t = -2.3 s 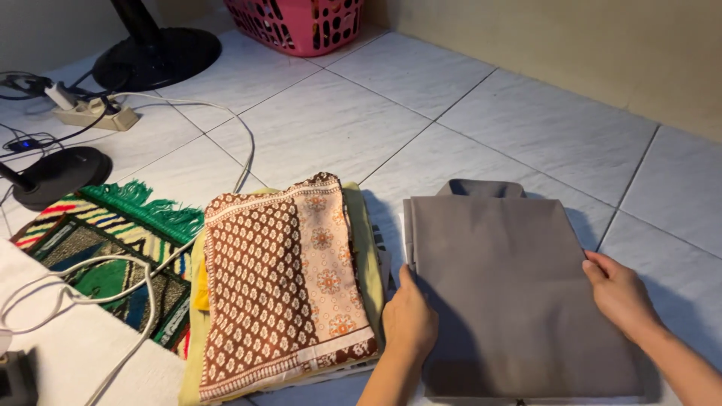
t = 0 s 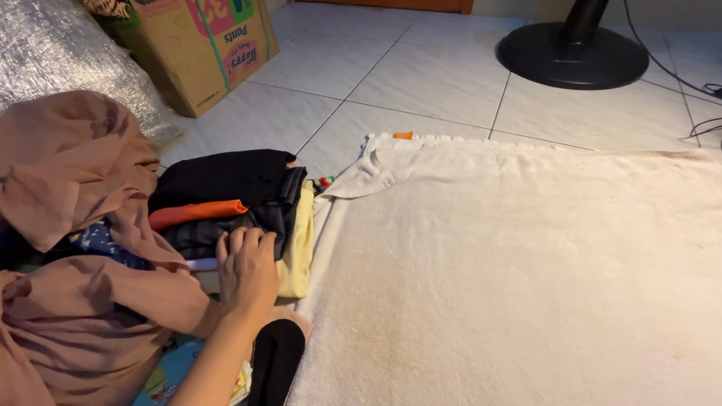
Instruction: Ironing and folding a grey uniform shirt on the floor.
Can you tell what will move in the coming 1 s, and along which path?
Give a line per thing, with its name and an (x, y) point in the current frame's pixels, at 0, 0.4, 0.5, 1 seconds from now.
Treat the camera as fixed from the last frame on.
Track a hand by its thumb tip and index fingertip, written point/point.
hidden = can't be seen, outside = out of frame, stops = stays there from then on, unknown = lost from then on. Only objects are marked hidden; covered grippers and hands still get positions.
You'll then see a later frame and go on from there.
dark grey striped garment: (235, 233) (197, 241) (197, 240) (234, 230)
left hand: (267, 253)/(267, 231) (240, 235)/(238, 230) (240, 231)/(237, 225) (220, 209)/(226, 213)

